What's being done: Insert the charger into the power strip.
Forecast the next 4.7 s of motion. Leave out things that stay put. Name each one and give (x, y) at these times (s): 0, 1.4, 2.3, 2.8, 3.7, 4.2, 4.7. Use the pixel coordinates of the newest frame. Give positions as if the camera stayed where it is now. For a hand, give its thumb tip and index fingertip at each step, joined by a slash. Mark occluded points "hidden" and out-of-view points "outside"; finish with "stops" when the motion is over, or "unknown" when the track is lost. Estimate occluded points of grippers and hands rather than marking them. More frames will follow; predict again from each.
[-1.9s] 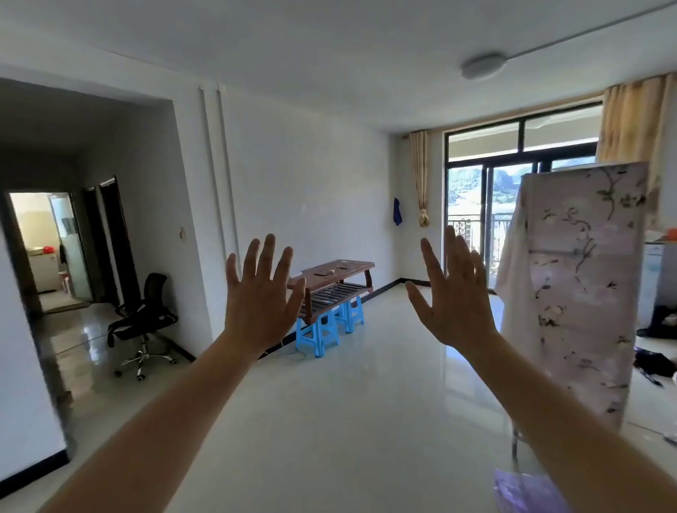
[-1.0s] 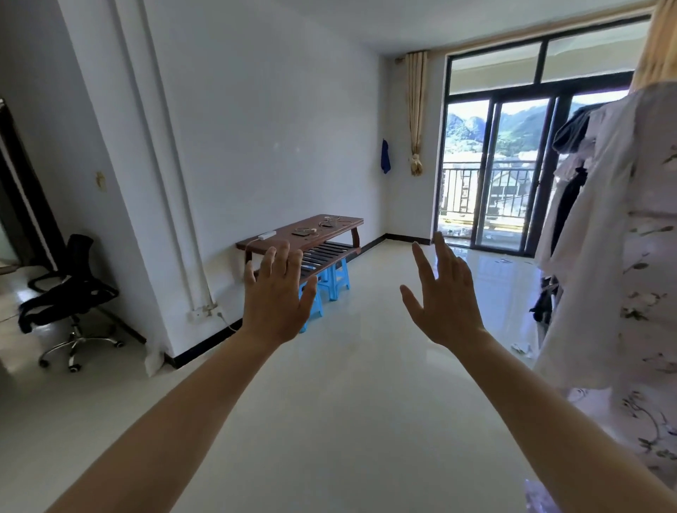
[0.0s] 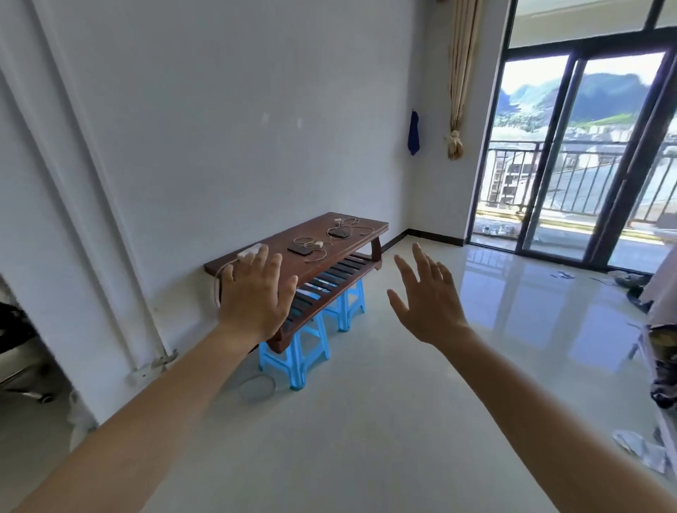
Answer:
small white charger: (318, 244) (318, 244) (318, 244) (297, 233) (253, 242) (249, 244) (247, 244)
white charging cable: (313, 251) (313, 251) (313, 251) (298, 233) (296, 237) (288, 237) (282, 241)
left hand: (293, 279)/(276, 260) (305, 229)/(296, 230) (291, 258)/(284, 260) (285, 256)/(280, 259) (256, 258)/(244, 258) stops
right hand: (392, 293)/(402, 260) (334, 224)/(335, 219) (314, 244)/(321, 243) (292, 233)/(299, 233) (255, 240)/(252, 240) (252, 244)/(245, 242) (250, 242)/(246, 244)

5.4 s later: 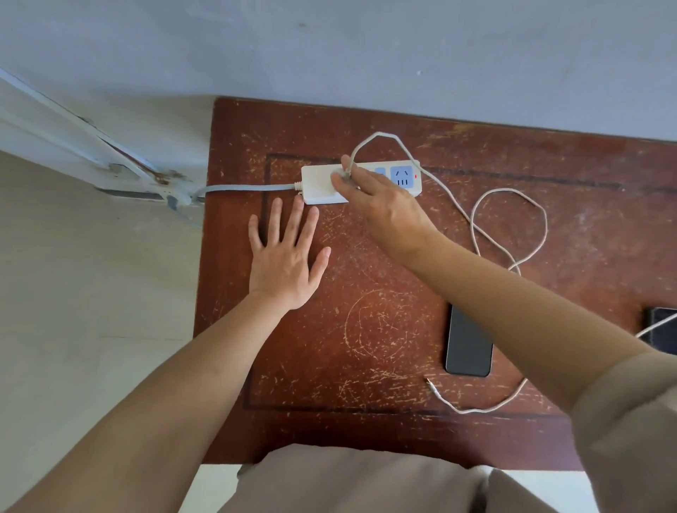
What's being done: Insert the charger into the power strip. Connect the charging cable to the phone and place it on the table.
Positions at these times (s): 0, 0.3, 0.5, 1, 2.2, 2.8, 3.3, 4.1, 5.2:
black phone: (469, 338) (469, 338) (469, 338) (472, 331) (407, 331) (381, 311) (396, 311) (413, 312) (430, 313)
white charging cable: (508, 259) (508, 259) (508, 259) (508, 259) (508, 259) (508, 289) (503, 305) (501, 302) (497, 298)
left hand: (327, 247)/(312, 210) (323, 246)/(310, 207) (335, 279)/(327, 243) (388, 334)/(388, 299) (449, 330)/(421, 311) (357, 285)/(419, 282) (382, 296)/(435, 275) (416, 297)/(453, 277) (421, 292)/(478, 280)
right hand: (378, 208)/(346, 181) (386, 219)/(351, 178) (431, 274)/(434, 232) (446, 370)/(509, 348) (445, 406)/(446, 370) (483, 403)/(475, 399) (514, 464)/(482, 446) (518, 446)/(509, 446) (510, 454)/(561, 499)

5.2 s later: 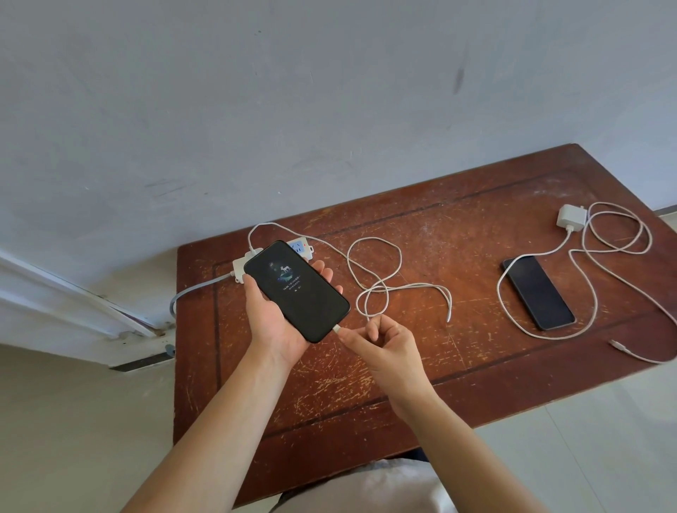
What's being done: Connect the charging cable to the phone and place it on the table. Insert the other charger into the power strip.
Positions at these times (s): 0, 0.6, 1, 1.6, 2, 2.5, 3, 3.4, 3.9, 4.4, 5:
black phone: (297, 291) (305, 294) (306, 298) (304, 310) (293, 315) (281, 321) (279, 322) (290, 326) stops
left hand: (260, 265)/(307, 259) (260, 266)/(299, 257) (275, 286)/(300, 273) (284, 310)/(295, 298) (274, 317)/(281, 311) (261, 322)/(268, 315) (268, 338)/(267, 329) (283, 364)/(276, 343) (406, 373)/(394, 344) (548, 362)/(526, 331) (532, 287)/(504, 268)
right hand: (338, 332)/(372, 343) (353, 322)/(348, 314) (353, 326)/(346, 320) (344, 339)/(338, 333) (327, 349)/(322, 338) (315, 363)/(306, 343) (316, 359)/(311, 339) (340, 364)/(351, 342) (474, 396)/(487, 370) (607, 400)/(619, 376) (615, 266)/(625, 253)

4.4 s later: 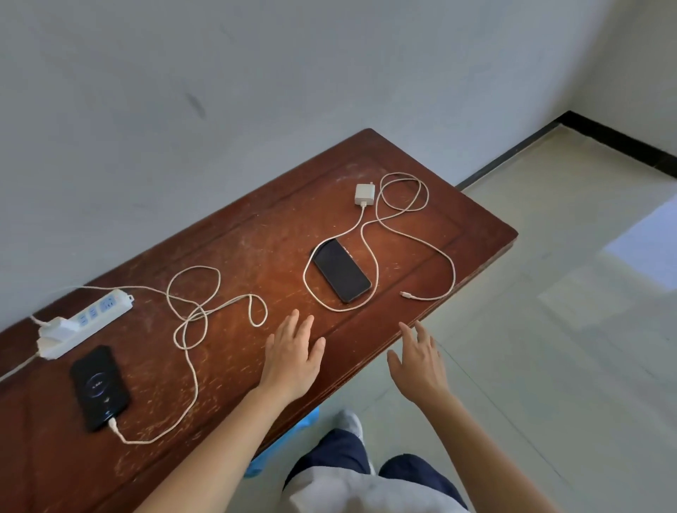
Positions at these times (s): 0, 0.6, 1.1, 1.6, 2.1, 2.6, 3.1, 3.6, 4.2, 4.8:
large white charger: (365, 194) (365, 194) (361, 191) (337, 187) (230, 187) (41, 193) (98, 295) (91, 296) (87, 301) (88, 304)
white charging cable: (378, 220) (378, 220) (378, 220) (382, 180) (361, 199) (250, 216) (261, 220) (200, 285) hidden hidden
left hand: (320, 336)/(310, 313) (328, 268)/(309, 258) (323, 273)/(306, 263) (306, 284)/(286, 281) (192, 313)/(173, 304) (102, 347)/(84, 338) (105, 343)/(94, 329) (109, 345)/(94, 326) (102, 351)/(90, 327) (100, 353)/(92, 330)
right hand: (390, 349)/(403, 323) (383, 229)/(395, 214) (341, 197)/(376, 194) (331, 192)/(341, 187) (224, 199)/(238, 176) (49, 213)/(57, 175) (106, 302)/(103, 284) (98, 301)/(97, 291) (92, 311)/(80, 297) (86, 317)/(75, 298)

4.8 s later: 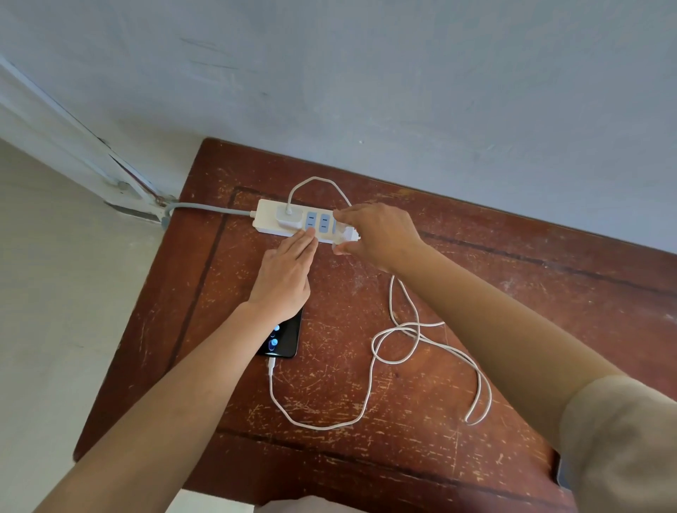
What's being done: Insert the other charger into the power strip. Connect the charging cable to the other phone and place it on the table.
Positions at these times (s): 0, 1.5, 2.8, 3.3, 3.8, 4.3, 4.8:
large white charger: (346, 235) (365, 252) stops
black phone with light rim: (563, 473) (585, 439) (622, 489) (596, 459) (602, 437) (619, 456) (643, 450)
left hand: (304, 274)/(312, 241) (516, 445)/(525, 413) outside/(632, 477) (668, 450)/(604, 431) (590, 401)/(665, 429) (587, 417)/outside (633, 412)/outside
right hand: (332, 245)/(333, 205) (558, 463)/(625, 470) outside/(609, 485) outside outside outside outside

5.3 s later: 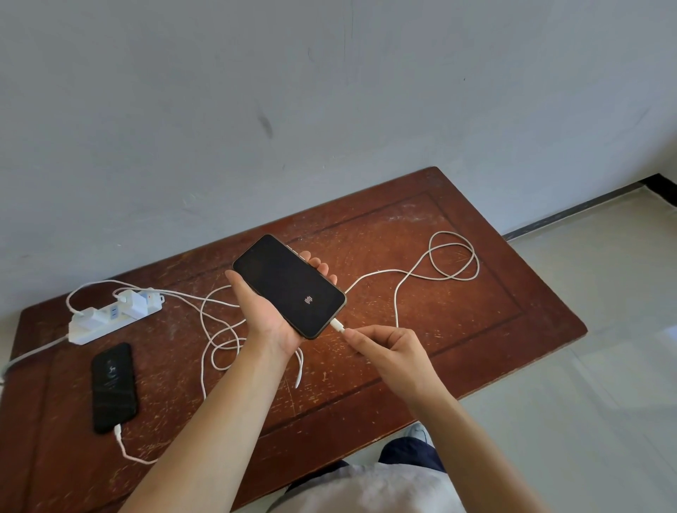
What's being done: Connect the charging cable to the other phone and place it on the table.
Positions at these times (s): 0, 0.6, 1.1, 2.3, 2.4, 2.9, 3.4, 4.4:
black phone with light rim: (289, 287) (292, 290) (299, 291) (314, 289) (315, 288) (338, 302) (357, 330) (377, 328)
left hand: (238, 266)/(304, 257) (246, 265)/(311, 262) (251, 263)/(318, 264) (269, 256)/(321, 260) (270, 256)/(319, 260) (313, 293)/(333, 289) (336, 324)/(347, 320) (361, 317)/(363, 324)
right hand: (346, 326)/(340, 337) (342, 332)/(338, 342) (341, 332)/(338, 342) (362, 315)/(347, 324) (362, 314)/(347, 325) (382, 320)/(370, 331) (420, 365)/(418, 362) (455, 342)/(452, 342)

